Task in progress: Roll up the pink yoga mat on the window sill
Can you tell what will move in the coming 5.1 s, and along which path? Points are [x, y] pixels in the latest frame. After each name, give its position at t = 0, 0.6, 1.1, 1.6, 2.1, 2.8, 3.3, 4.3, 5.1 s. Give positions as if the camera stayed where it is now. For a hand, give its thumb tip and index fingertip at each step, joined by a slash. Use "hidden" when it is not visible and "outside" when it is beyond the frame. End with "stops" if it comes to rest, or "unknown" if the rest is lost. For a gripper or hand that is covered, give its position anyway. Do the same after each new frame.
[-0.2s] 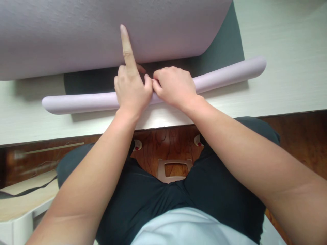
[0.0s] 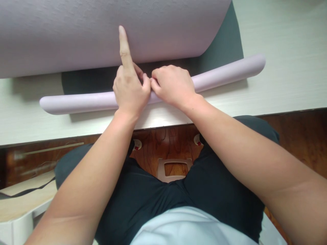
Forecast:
pink yoga mat: [142, 51] [142, 52] [142, 54] [143, 54] [145, 55] [148, 57] [149, 55] [149, 57] [147, 57]
right hand: [153, 79]/[155, 83] [152, 79]/[156, 84] [152, 78]/[156, 83] [155, 76]/[158, 82] [159, 76]/[160, 83] [160, 80]/[160, 83] [158, 78]/[158, 83] [156, 77]/[155, 80] [156, 75]/[156, 78]

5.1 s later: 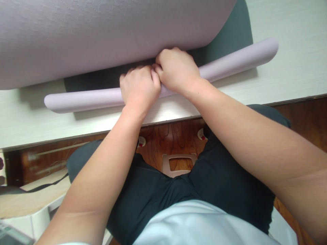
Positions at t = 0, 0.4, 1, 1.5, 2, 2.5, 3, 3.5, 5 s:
pink yoga mat: [145, 48] [145, 48] [145, 49] [145, 50] [141, 51] [145, 50] [146, 50] [145, 49] [149, 54]
left hand: [155, 69]/[153, 77] [153, 71]/[153, 81] [153, 74]/[154, 82] [152, 71]/[152, 81] [154, 67]/[153, 76] [153, 76]/[154, 83] [155, 74]/[155, 76] [150, 67]/[148, 77] [152, 75]/[147, 84]
right hand: [156, 66]/[156, 70] [155, 66]/[155, 71] [156, 68]/[156, 75] [155, 63]/[156, 73] [156, 62]/[157, 70] [158, 64]/[158, 69] [159, 65]/[158, 69] [150, 58]/[153, 65] [162, 65]/[158, 64]

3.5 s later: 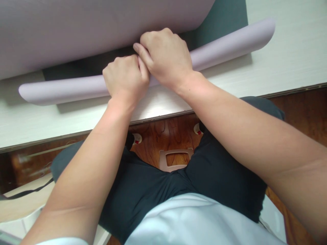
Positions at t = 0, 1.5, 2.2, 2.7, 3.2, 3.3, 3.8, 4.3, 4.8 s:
pink yoga mat: [132, 35] [137, 42] [139, 47] [141, 47] [143, 52] [144, 53] [142, 53] [138, 47] [127, 33]
left hand: [139, 57]/[139, 69] [142, 66]/[138, 76] [145, 77]/[137, 89] [143, 87]/[139, 94] [141, 99]/[135, 101] [140, 101]/[133, 104] [142, 89]/[137, 101] [144, 83]/[143, 94] [145, 77]/[146, 89]
right hand: [138, 46]/[143, 55] [152, 54]/[148, 54] [153, 66]/[149, 73] [149, 70]/[145, 79] [140, 77]/[138, 88] [139, 79]/[137, 89] [146, 81]/[145, 90] [146, 74]/[149, 82] [147, 67]/[152, 75]

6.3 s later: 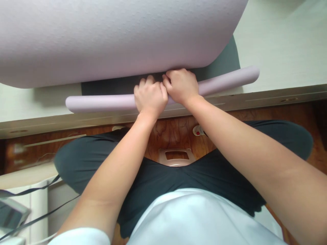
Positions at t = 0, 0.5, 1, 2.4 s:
pink yoga mat: [149, 56] [149, 57] [149, 54] [143, 49]
right hand: [163, 75]/[167, 82] [164, 76]/[167, 82] [163, 75]/[167, 82] [164, 82]/[166, 88]

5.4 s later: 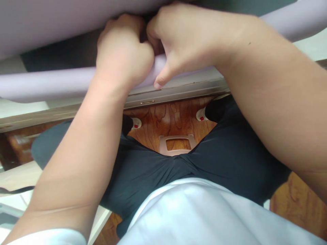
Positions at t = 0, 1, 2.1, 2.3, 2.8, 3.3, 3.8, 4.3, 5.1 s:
pink yoga mat: [148, 37] outside outside outside outside [146, 10] [150, 43] [153, 45] [154, 48]
right hand: [155, 88]/[161, 59] [154, 79]/[149, 56] [153, 68]/[161, 60] [155, 68]/[161, 61] [153, 73]/[167, 59] [158, 84]/[157, 50] [151, 85]/[153, 48] [157, 85]/[160, 42] [156, 90]/[154, 47]

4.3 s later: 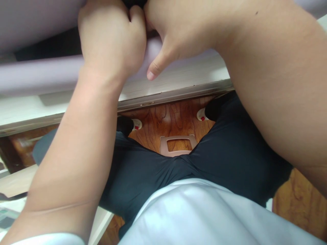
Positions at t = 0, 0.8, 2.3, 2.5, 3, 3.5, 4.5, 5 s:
pink yoga mat: [149, 39] [150, 43] [151, 46] [147, 46] [149, 44] [147, 45] [149, 48] [150, 44]
left hand: [128, 7]/[116, 16] [133, 14]/[122, 25] unknown
right hand: [154, 82]/[156, 37] [153, 86]/[151, 42] [154, 84]/[153, 38] [153, 83]/[160, 40] [153, 83]/[150, 35] [152, 82]/[154, 36] [150, 84]/[149, 44] [152, 82]/[152, 37]

